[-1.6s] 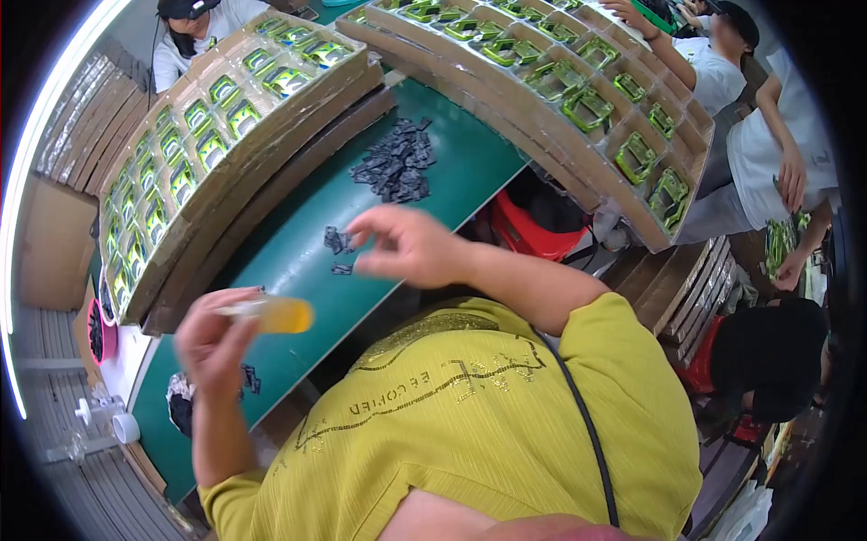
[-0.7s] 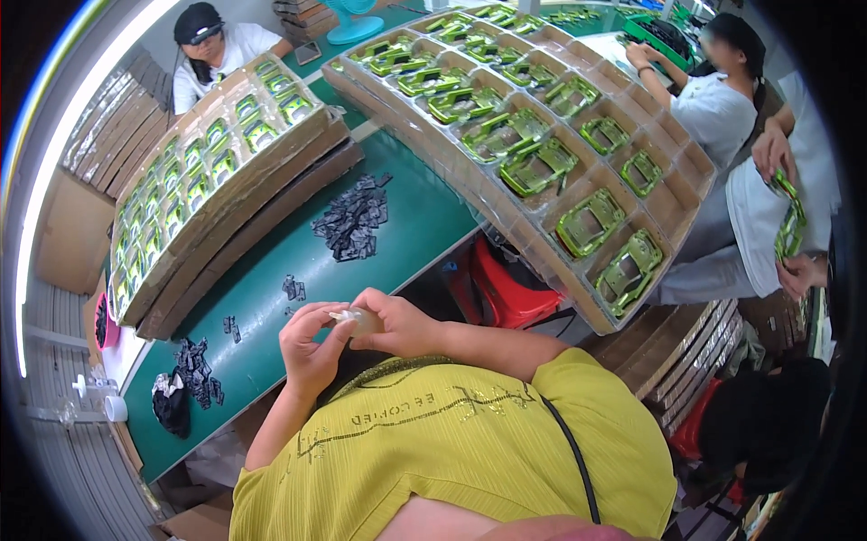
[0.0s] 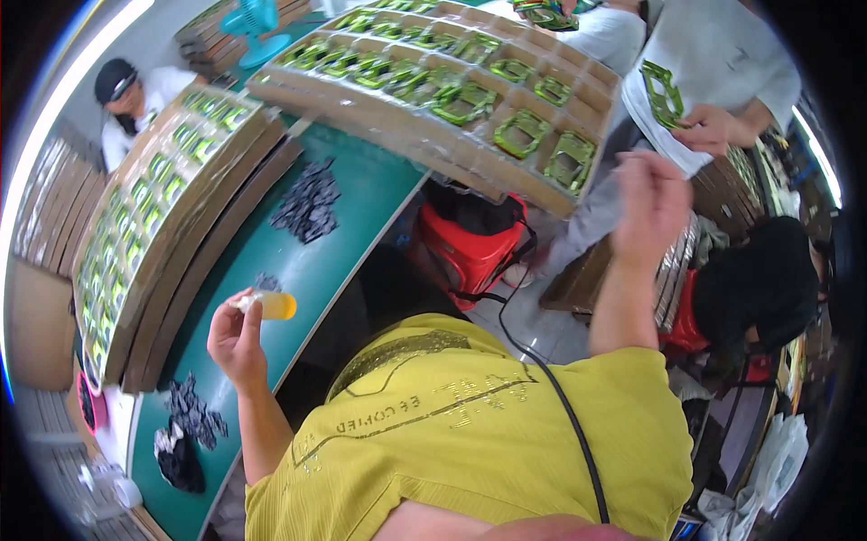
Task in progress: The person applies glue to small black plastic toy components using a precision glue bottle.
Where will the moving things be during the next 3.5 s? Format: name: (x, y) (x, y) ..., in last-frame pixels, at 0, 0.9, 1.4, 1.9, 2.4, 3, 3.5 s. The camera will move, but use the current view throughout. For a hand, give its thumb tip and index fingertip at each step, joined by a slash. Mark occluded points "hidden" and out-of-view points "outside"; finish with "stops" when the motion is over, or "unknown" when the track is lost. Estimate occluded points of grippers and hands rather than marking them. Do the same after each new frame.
glue bottle with needle tip: (271, 306) (229, 308) (221, 302) stops
green toy car shell: (661, 95) (574, 129) (452, 146) (374, 183) (310, 163) (202, 85) (163, 128)
green toy car shell: (546, 15) (546, 15) (546, 15) (322, 135) (151, 203) (107, 177) (126, 159)
left hand: (256, 305)/(251, 299) (227, 299)/(218, 299) (235, 279)/(194, 274) (317, 163)/(300, 135) (168, 217)/(171, 202) (114, 184)/(116, 186) (134, 163)/(133, 171)
right hand: (633, 166)/(637, 157) (570, 134)/(523, 108) (470, 105)/(388, 113) (380, 142)/(333, 159) (308, 126)/(272, 163) (199, 82)/(195, 92) (163, 118)/(163, 116)

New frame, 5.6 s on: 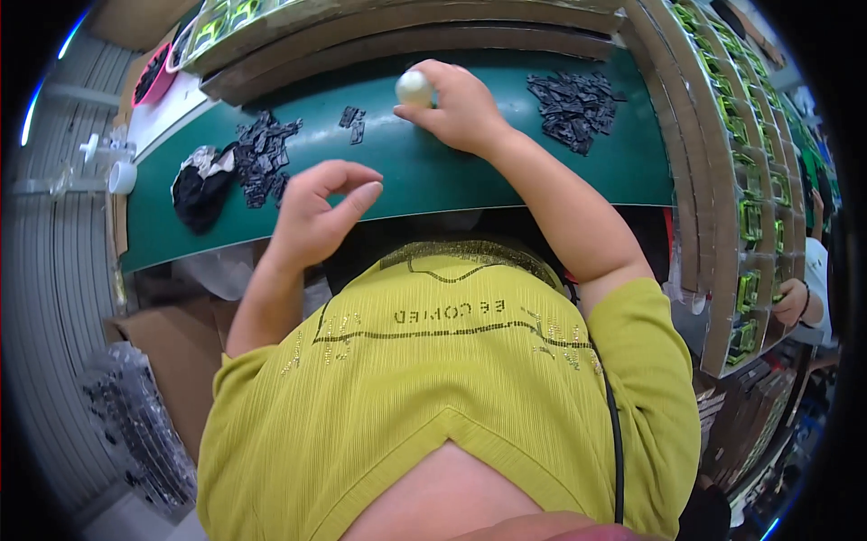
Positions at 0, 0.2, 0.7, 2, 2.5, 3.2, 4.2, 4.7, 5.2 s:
glue bottle with needle tip: (415, 91) (583, 83) (627, 122) (618, 100) (563, 74) (538, 89) (533, 91) (538, 92) (531, 95)
small black plastic part: hidden hidden hidden hidden (479, 114) (492, 130) stops
left hand: (370, 184)/(371, 176) (386, 173)/(384, 166) (487, 151)/(484, 108) (499, 91)/(484, 88) (482, 111)/(481, 94) (490, 131)/(491, 125) (492, 132)/(493, 126) (488, 123)/(492, 120) (488, 125)/(492, 120)
right hand: (404, 110)/(416, 78) (566, 92)/(567, 76) (638, 132)/(631, 115) (640, 103)/(616, 84) (574, 82)/(568, 61) (529, 96)/(539, 89) (521, 101)/(535, 85) (533, 100)/(539, 90) (523, 105)/(530, 95)

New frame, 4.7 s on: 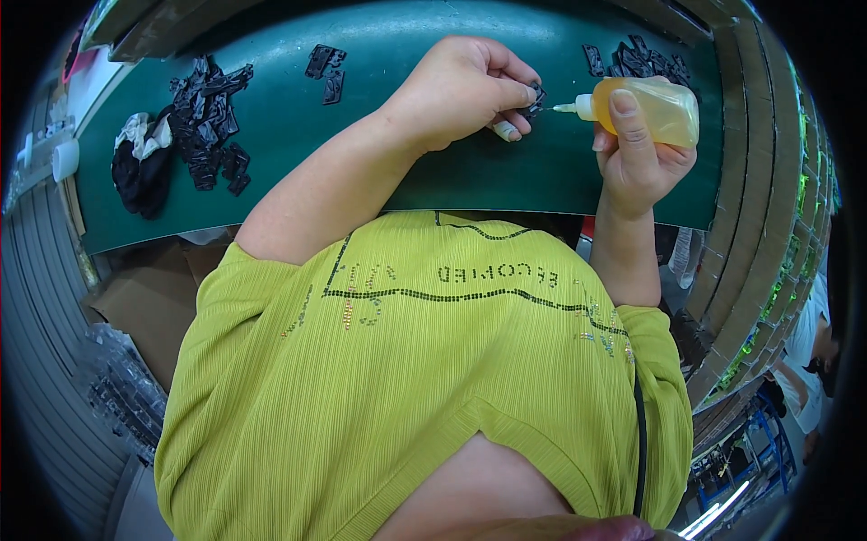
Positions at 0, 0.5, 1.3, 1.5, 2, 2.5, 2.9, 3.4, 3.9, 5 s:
glue bottle with needle tip: (642, 111) (632, 112) (722, 149) (715, 153) (691, 179) (649, 176) (645, 169) (645, 186) (634, 183) (704, 193)
small black plastic part: (534, 103) (533, 105) (521, 38) (519, 45) (511, 62) stops
small black plastic part: (593, 60) (593, 60) (593, 60) (591, 51) (561, 139) (549, 160) (550, 161) (551, 165) (549, 164) hidden
left hand: (535, 94)/(538, 85) (535, 96)/(537, 85) (533, 49)/(529, 29) (584, 49)/(587, 32) (560, 149)/(566, 135) (545, 167)/(548, 151) (546, 166)/(548, 153) (549, 161)/(549, 148) (550, 161)/(550, 148) (606, 119)/(588, 103)
right hand: (619, 100)/(631, 87) (603, 103)/(616, 90) (737, 155)/(719, 129) (720, 154)/(717, 143) (689, 172)/(692, 161) (627, 162)/(634, 155) (622, 157)/(629, 147) (624, 177)/(631, 164) (608, 173)/(615, 161) (709, 193)/(705, 174)

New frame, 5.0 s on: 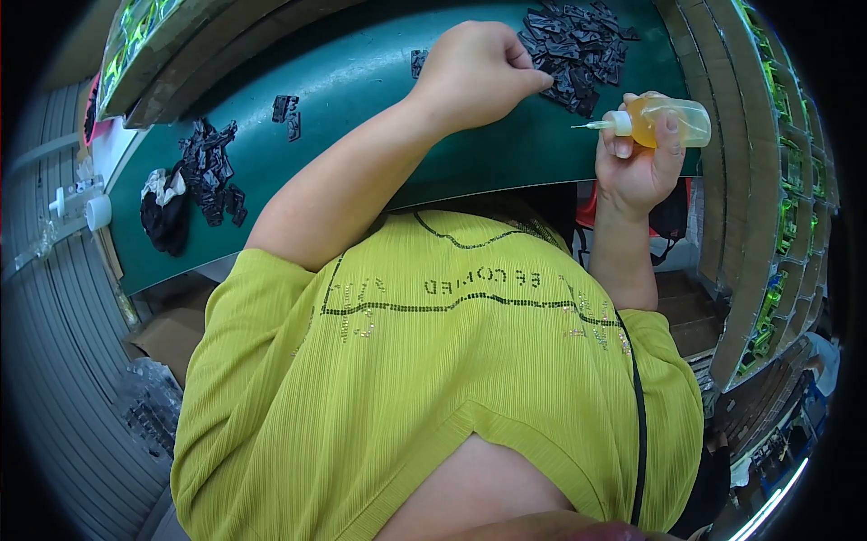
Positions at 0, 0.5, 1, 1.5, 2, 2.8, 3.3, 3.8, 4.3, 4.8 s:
glue bottle with needle tip: (662, 123) (599, 124) (589, 125) (590, 142) (584, 141) (644, 122) (643, 119) (602, 125) (594, 126) (600, 135)
small black plastic part: hidden (503, 144) (503, 147) (502, 149) (504, 149) (488, 65) hidden hidden hidden hidden
small black plastic part: hidden hidden hidden hidden hidden hidden (541, 81) (499, 140) stops
left hand: (538, 85)/(518, 78) (501, 150)/(503, 138) (500, 153)/(503, 142) (502, 147)/(502, 137) (502, 148)/(503, 137) (504, 75)/(495, 57) (532, 96)/(520, 81) (499, 145)/(503, 131) stops
right hand: (667, 120)/(657, 103) (580, 121)/(582, 111) (565, 118)/(568, 110) (572, 136)/(575, 128) (558, 137)/(564, 128) (646, 119)/(637, 102) (644, 116)/(638, 104) (581, 121)/(587, 106) (571, 116)/(573, 110) (583, 128)/(584, 119)

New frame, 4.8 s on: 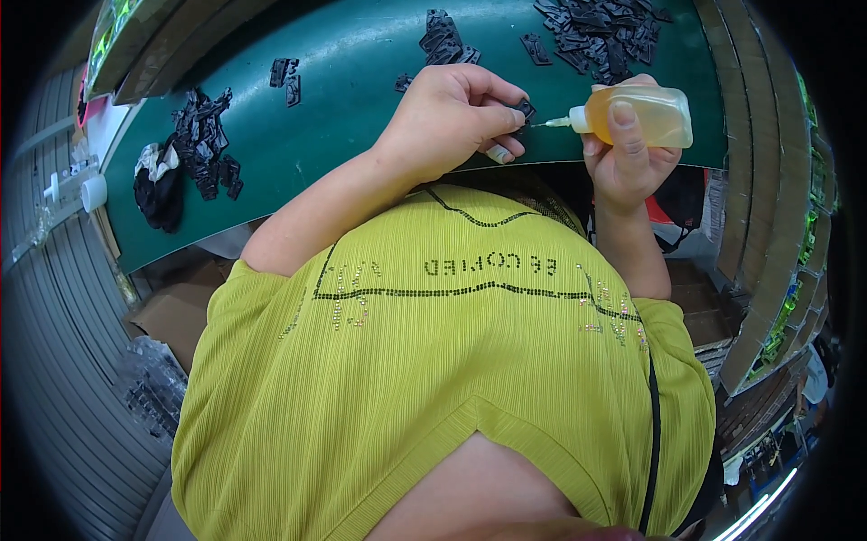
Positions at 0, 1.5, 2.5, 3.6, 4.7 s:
glue bottle with needle tip: (635, 116) (655, 101) (628, 101) (615, 117) (662, 98)
small black plastic part: (535, 49) (541, 52) (525, 120) (526, 119) hidden
left hand: (523, 117)/(524, 104) (534, 49)/(527, 38) (524, 120)/(525, 106) (523, 112)/(525, 101) (556, 79)/(551, 61)
right hand: (617, 106)/(618, 97) (656, 99)/(647, 79) (609, 93)/(608, 87) (585, 110)/(591, 102) (675, 98)/(644, 71)

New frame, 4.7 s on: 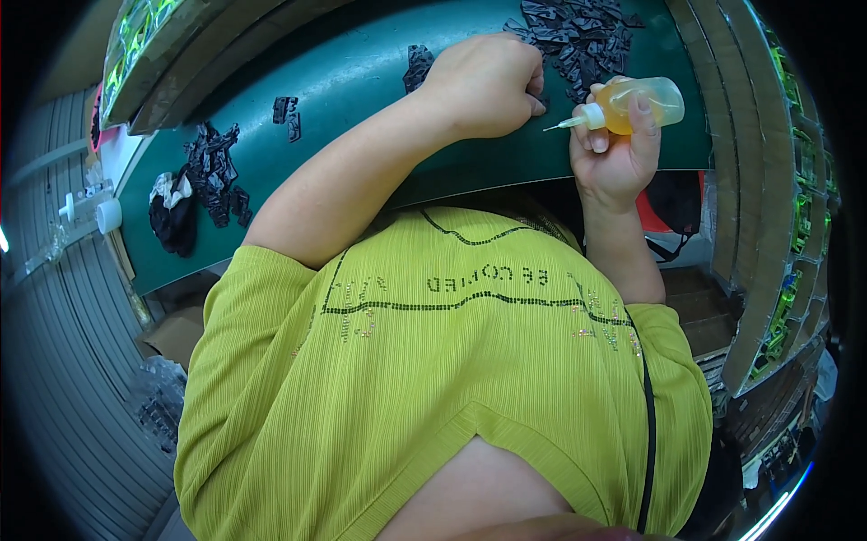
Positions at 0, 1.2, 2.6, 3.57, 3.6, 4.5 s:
glue bottle with needle tip: (635, 105) (596, 112) (627, 111) (616, 117) (611, 117) (611, 113)
small black plastic part: (542, 101) (506, 136) (476, 102) hidden hidden hidden
left hand: (535, 100)/(529, 83) (503, 143)/(507, 131) (473, 112)/(474, 90) (503, 145)/(502, 128) stops
right hand: (648, 103)/(616, 81) (574, 104)/(572, 102) (626, 109)/(616, 94) (610, 114)/(604, 101) (603, 114)/(598, 103) (594, 107)/(593, 100)

